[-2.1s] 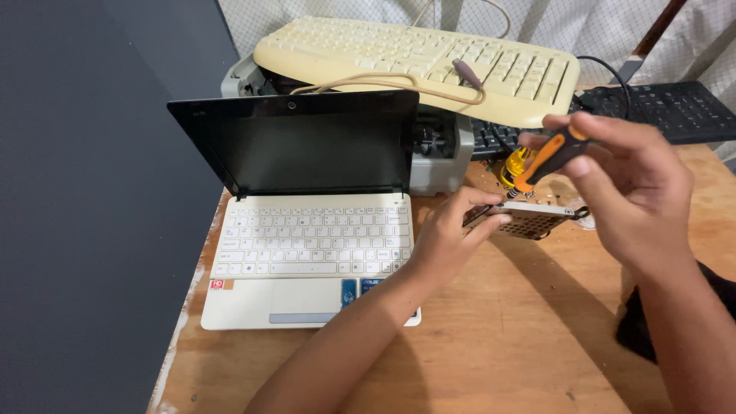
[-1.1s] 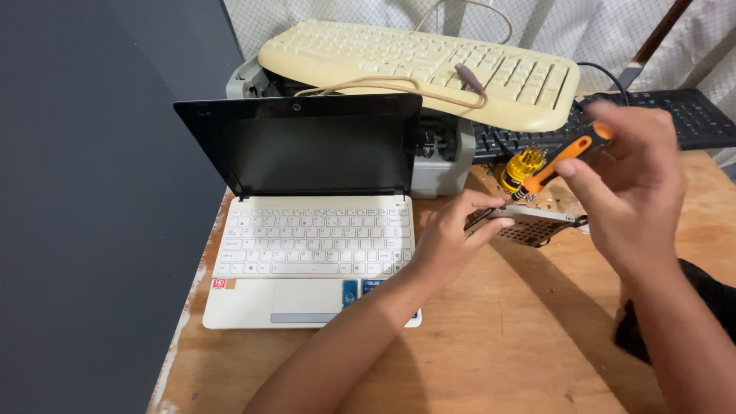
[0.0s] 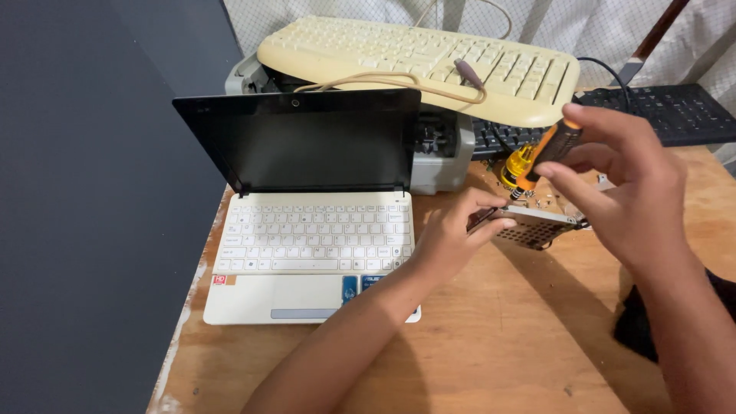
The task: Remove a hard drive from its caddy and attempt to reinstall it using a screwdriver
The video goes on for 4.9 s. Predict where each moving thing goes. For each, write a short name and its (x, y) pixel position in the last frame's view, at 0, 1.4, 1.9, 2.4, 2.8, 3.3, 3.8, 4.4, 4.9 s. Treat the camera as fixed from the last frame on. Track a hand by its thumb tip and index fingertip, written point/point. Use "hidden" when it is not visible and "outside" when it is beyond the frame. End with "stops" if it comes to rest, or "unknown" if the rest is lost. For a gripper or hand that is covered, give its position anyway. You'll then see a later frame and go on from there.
orange and black screwdriver: (547, 156) (540, 149) (534, 162) (641, 169) (584, 211) (493, 199) (499, 198) (558, 217) (541, 219)
hard drive in perforated metal caddy: (526, 224) (515, 212) (503, 201) (509, 185) (522, 204) (489, 171) (484, 183) (501, 236) (498, 237)
left hand: (509, 224)/(500, 201) (502, 213)/(484, 184) (488, 200)/(468, 162) (483, 181)/(482, 166) (511, 212)/(513, 204) (477, 167)/(470, 165) (474, 181)/(467, 174) (489, 243)/(489, 229) (489, 240)/(490, 229)
right hand: (543, 173)/(575, 114) (534, 178)/(559, 107) (515, 177)/(560, 142) (596, 177)/(619, 162) (543, 209)/(552, 190) (471, 211)/(479, 198) (484, 223)/(504, 194) (533, 231)/(529, 230) (524, 233)/(522, 224)

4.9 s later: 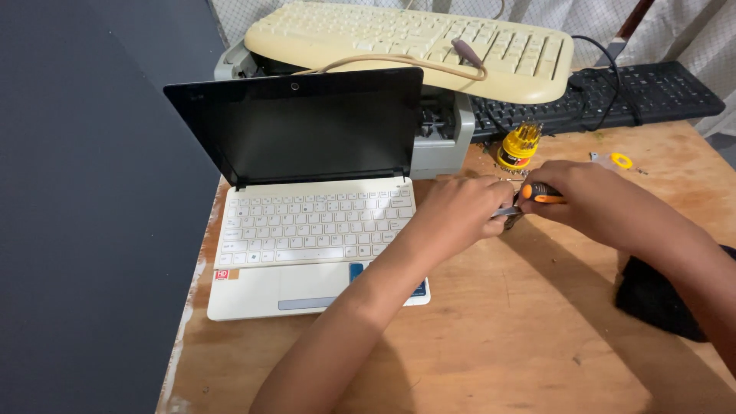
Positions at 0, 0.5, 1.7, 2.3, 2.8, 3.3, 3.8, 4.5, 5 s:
orange and black screwdriver: (544, 194) (540, 193) (532, 170) (533, 170) (532, 178) (541, 173) (592, 133) (589, 164) (583, 165)
left hand: (493, 218)/(495, 207) (495, 218)/(491, 206) (501, 215)/(499, 203) (501, 212)/(497, 205) (499, 214)/(498, 205) (501, 216)/(502, 206) (501, 214)/(502, 205) (497, 211)/(516, 199) (498, 207)/(517, 197)
right hand: (527, 210)/(525, 201) (529, 207)/(537, 199) (521, 201)/(536, 201) (520, 200)/(538, 200) (524, 202)/(544, 202) (524, 205)/(534, 201) (571, 135)/(560, 99) (574, 174)/(630, 137) (564, 179)/(621, 138)

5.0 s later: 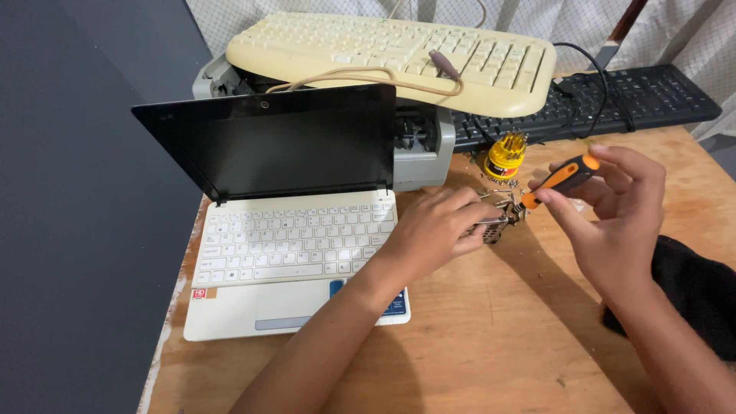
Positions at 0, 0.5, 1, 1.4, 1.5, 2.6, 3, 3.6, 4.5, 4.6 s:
orange and black screwdriver: (558, 183) (529, 191) (524, 185) (525, 180) (526, 181) (526, 176) (528, 165) (531, 169) stops
left hand: (477, 223)/(497, 212) (499, 230)/(490, 222) (499, 227)/(497, 212) (498, 222)/(496, 210) stops
right hand: (541, 196)/(595, 156) (544, 204)/(525, 152) (530, 202)/(527, 152) (533, 205)/(535, 155) (531, 206)/(537, 158) (515, 199)/(540, 142) (515, 194)/(540, 127) (516, 196)/(541, 134) (522, 193)/(555, 139) (514, 189)/(558, 143)

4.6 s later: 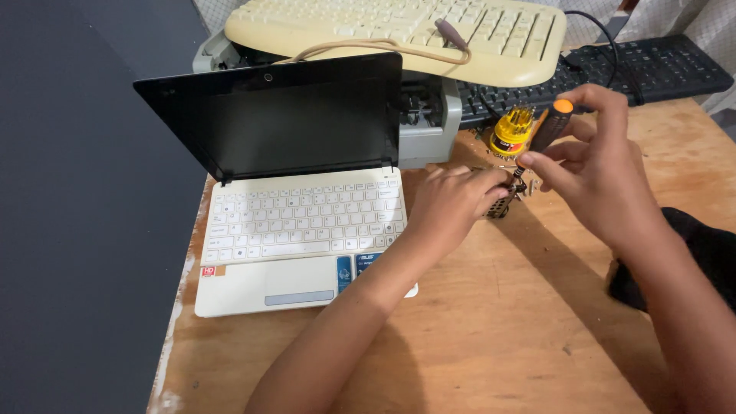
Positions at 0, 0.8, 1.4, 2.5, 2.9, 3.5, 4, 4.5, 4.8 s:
right hand: (523, 158)/(569, 109) (522, 165)/(570, 105) (536, 159)/(556, 101) (523, 156)/(549, 85) (536, 165)/(546, 103) (522, 163)/(550, 93) (525, 165)/(546, 107) (541, 157)/(561, 86) (541, 163)/(550, 104)

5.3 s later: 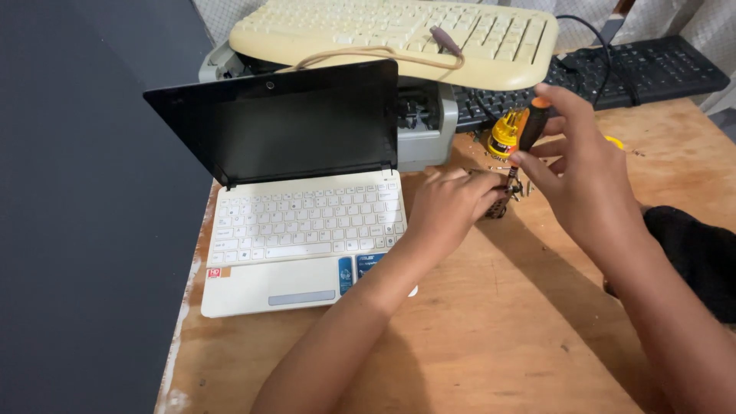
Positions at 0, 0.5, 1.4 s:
right hand: (516, 162)/(540, 91) (521, 166)/(538, 107) (538, 170)/(551, 96)

